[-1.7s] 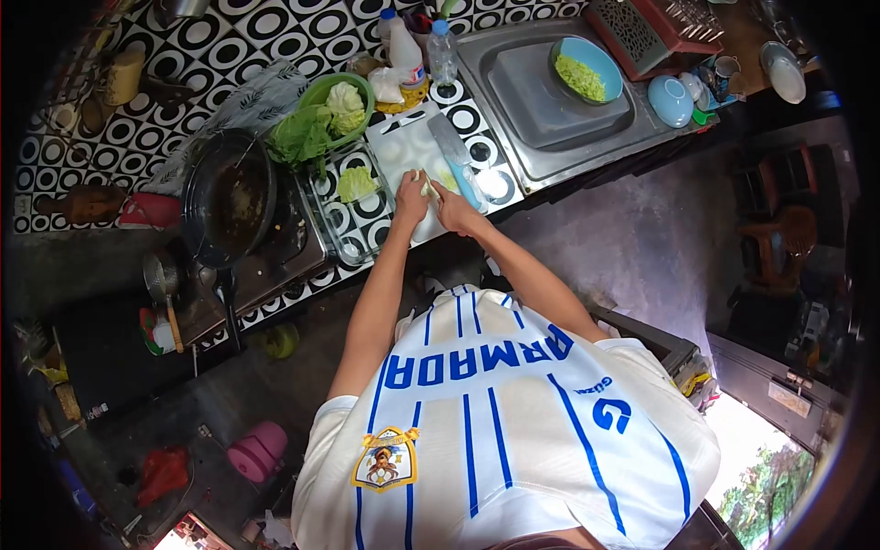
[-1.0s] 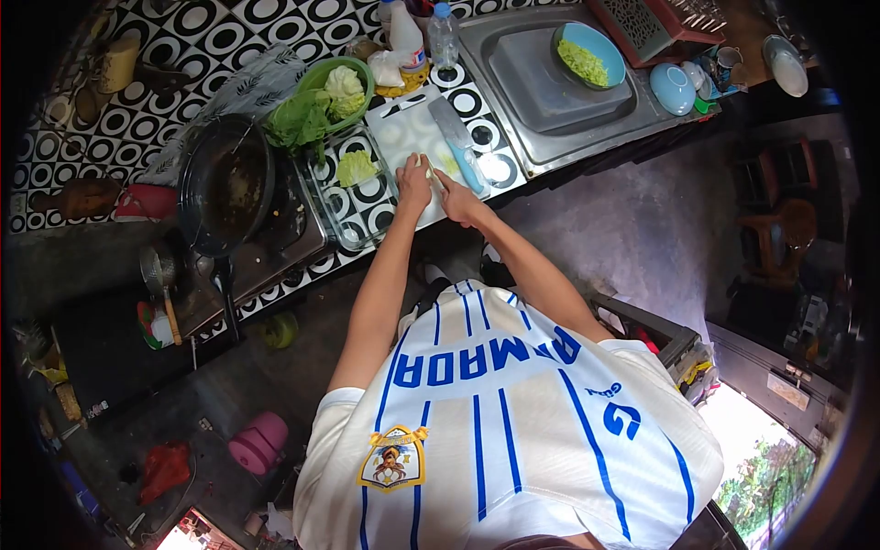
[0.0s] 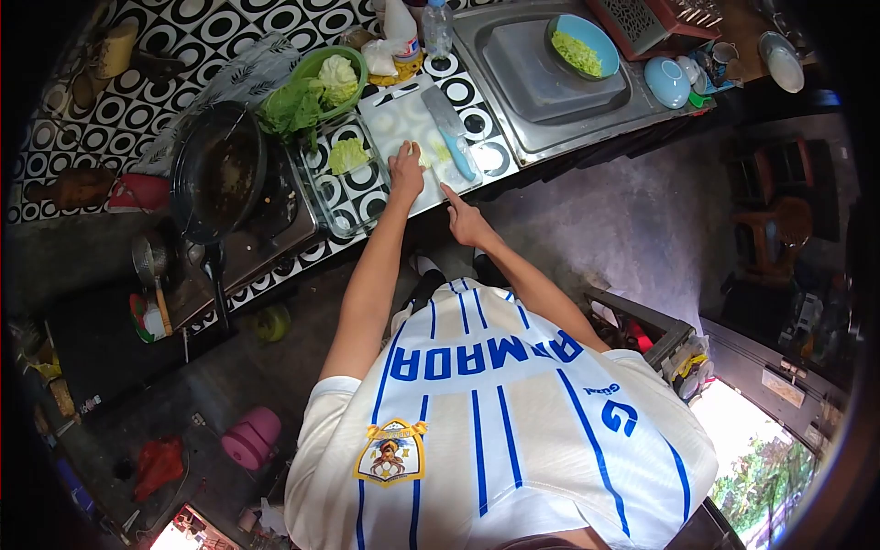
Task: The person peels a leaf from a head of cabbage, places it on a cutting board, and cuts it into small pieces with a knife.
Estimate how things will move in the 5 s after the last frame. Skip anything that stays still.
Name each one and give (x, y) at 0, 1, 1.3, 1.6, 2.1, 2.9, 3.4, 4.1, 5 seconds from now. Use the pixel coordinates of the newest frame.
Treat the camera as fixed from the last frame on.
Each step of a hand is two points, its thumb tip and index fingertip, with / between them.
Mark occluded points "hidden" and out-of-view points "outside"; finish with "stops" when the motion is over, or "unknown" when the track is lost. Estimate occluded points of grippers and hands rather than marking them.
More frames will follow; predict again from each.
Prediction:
cleaver with light blue handle: (448, 129) (448, 129) (448, 129) (448, 129) (448, 129) (448, 129) (449, 126) (450, 123) (414, 95)
small kitchen knife: (440, 183) (426, 160) (425, 160) (427, 161) (436, 160) (440, 159) (460, 166) hidden hidden
right hand: (450, 209)/(446, 181) (440, 187)/(434, 160) (435, 179)/(430, 153) (439, 188)/(435, 160) (446, 187)/(442, 160) (448, 187)/(445, 158) (470, 192)/(467, 165) (469, 162)/(477, 158) (451, 100)/(452, 91)

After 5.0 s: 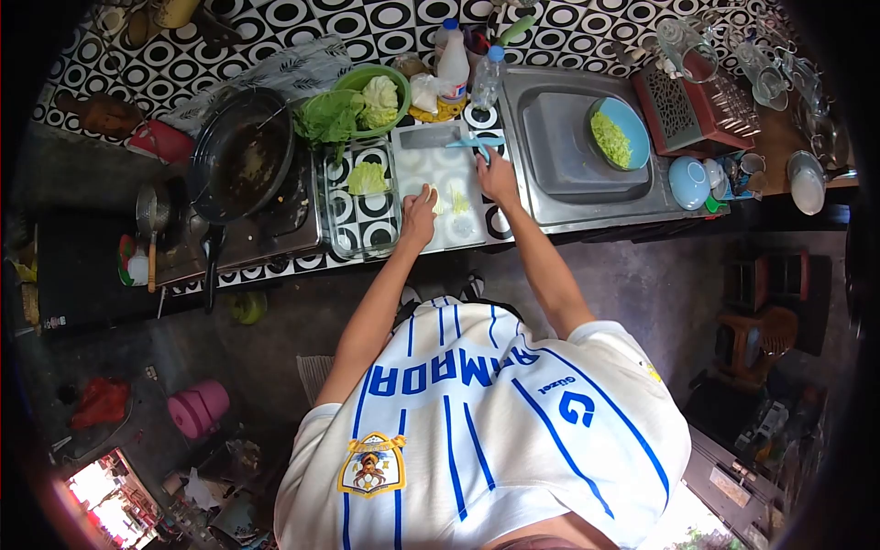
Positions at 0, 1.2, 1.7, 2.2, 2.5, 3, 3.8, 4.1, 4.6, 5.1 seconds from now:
small kitchen knife: hidden (460, 222) (470, 221) (472, 224) (473, 221) (475, 218) (473, 207) (469, 206) (467, 205) (477, 208)
left hand: (431, 216)/(434, 190) (437, 218)/(438, 194) (440, 212)/(444, 196) (440, 214)/(445, 200) (441, 213)/(447, 202) (444, 202)/(445, 195) (449, 201)/(444, 186) (450, 201)/(445, 185) (448, 200)/(442, 172) (448, 200)/(441, 172)
right hand: (480, 156)/(483, 147) (462, 245)/(469, 219) (479, 241)/(484, 233) (484, 242)/(486, 233) (486, 240)/(487, 231) (489, 233)/(489, 223) (502, 208)/(494, 201) (503, 213)/(479, 200) (506, 216)/(477, 204) (520, 215)/(489, 202)

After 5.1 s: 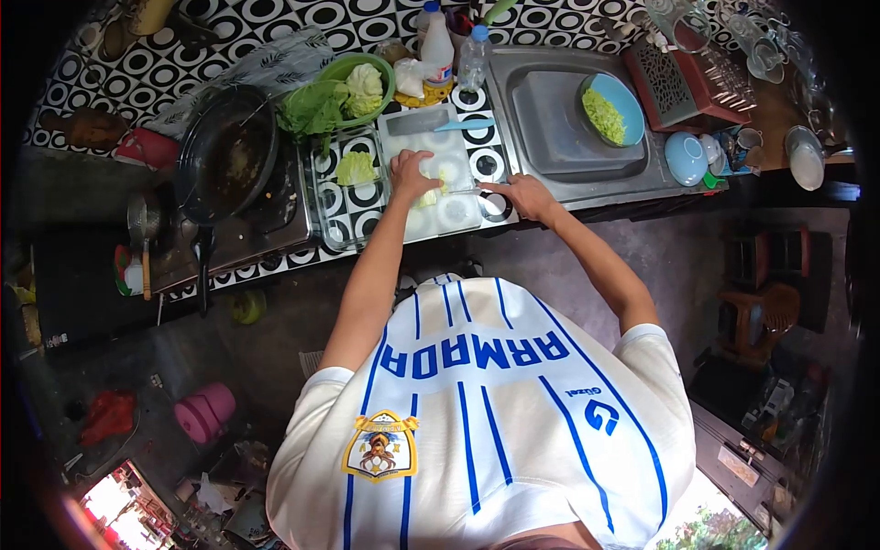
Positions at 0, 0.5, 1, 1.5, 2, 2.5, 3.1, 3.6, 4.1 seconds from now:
small kitchen knife: (469, 191) (462, 184) (466, 185) (459, 182) (466, 182) (459, 178) stops
right hand: (514, 196)/(481, 185) (501, 188)/(468, 179) (512, 190)/(480, 177) (500, 186)/(467, 177) (510, 189)/(477, 175) (499, 180)/(468, 170) (508, 181)/(478, 172) (498, 178)/(465, 168) (503, 178)/(473, 168)

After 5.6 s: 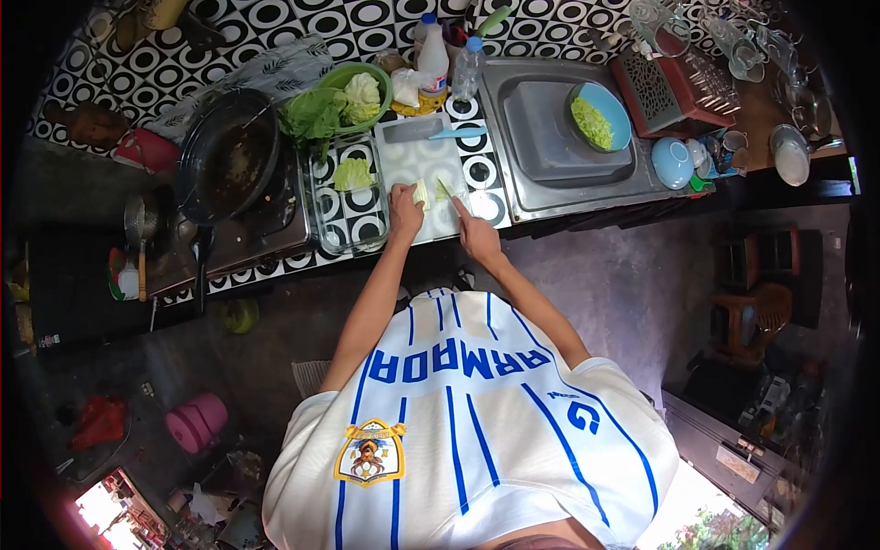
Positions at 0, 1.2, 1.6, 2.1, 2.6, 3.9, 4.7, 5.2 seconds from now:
small kitchen knife: (450, 194) (446, 204) (431, 199) (425, 196) (424, 196) (430, 210) (441, 222) (426, 199)
right hand: (462, 223)/(457, 198) (457, 231)/(455, 206) (439, 228)/(438, 198) (432, 228)/(434, 197) (429, 226)/(431, 197) (437, 243)/(437, 213) (446, 256)/(447, 227) (433, 227)/(432, 197)

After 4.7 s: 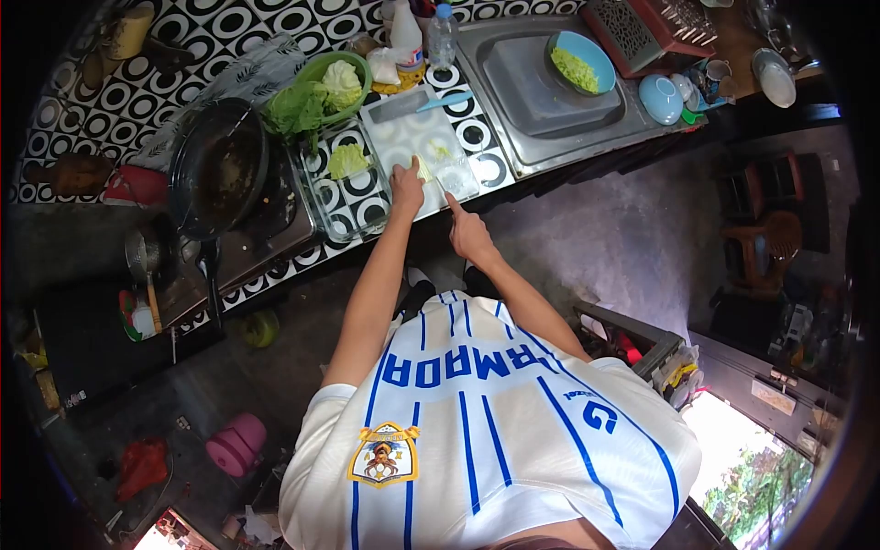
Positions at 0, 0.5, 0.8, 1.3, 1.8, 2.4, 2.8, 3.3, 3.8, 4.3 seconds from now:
small kitchen knife: (444, 190) (425, 170) (424, 169) (424, 170) (424, 173) (433, 185) (437, 191) (431, 170) (423, 170) (421, 170)
right hand: (456, 222)/(452, 193) (437, 196)/(431, 167) (431, 187)/(428, 168) (433, 196)/(429, 163) (438, 207)/(430, 177) (449, 222)/(443, 189) (456, 232)/(447, 198) (448, 208)/(440, 174) (433, 199)/(429, 169) (431, 201)/(427, 168)

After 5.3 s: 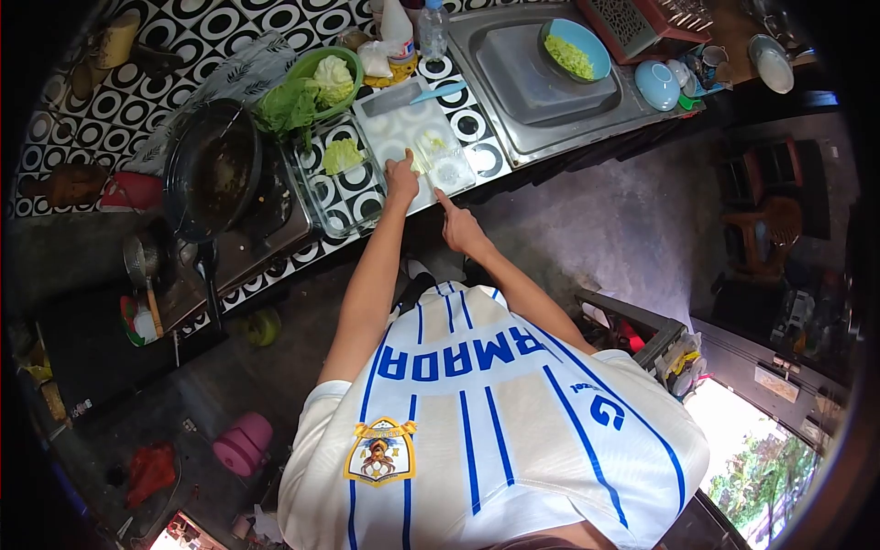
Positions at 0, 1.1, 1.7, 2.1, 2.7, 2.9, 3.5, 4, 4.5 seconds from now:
small kitchen knife: (432, 184) (422, 161) (423, 157) (420, 161) (428, 157) (426, 155) (418, 165) stops
right hand: (449, 220)/(442, 188) (438, 184)/(427, 157) (447, 188)/(429, 156) (440, 187)/(428, 158) (444, 185)/(436, 157) (442, 183)/(434, 156) (433, 188)/(423, 160) (429, 189)/(421, 160) (434, 195)/(430, 168)

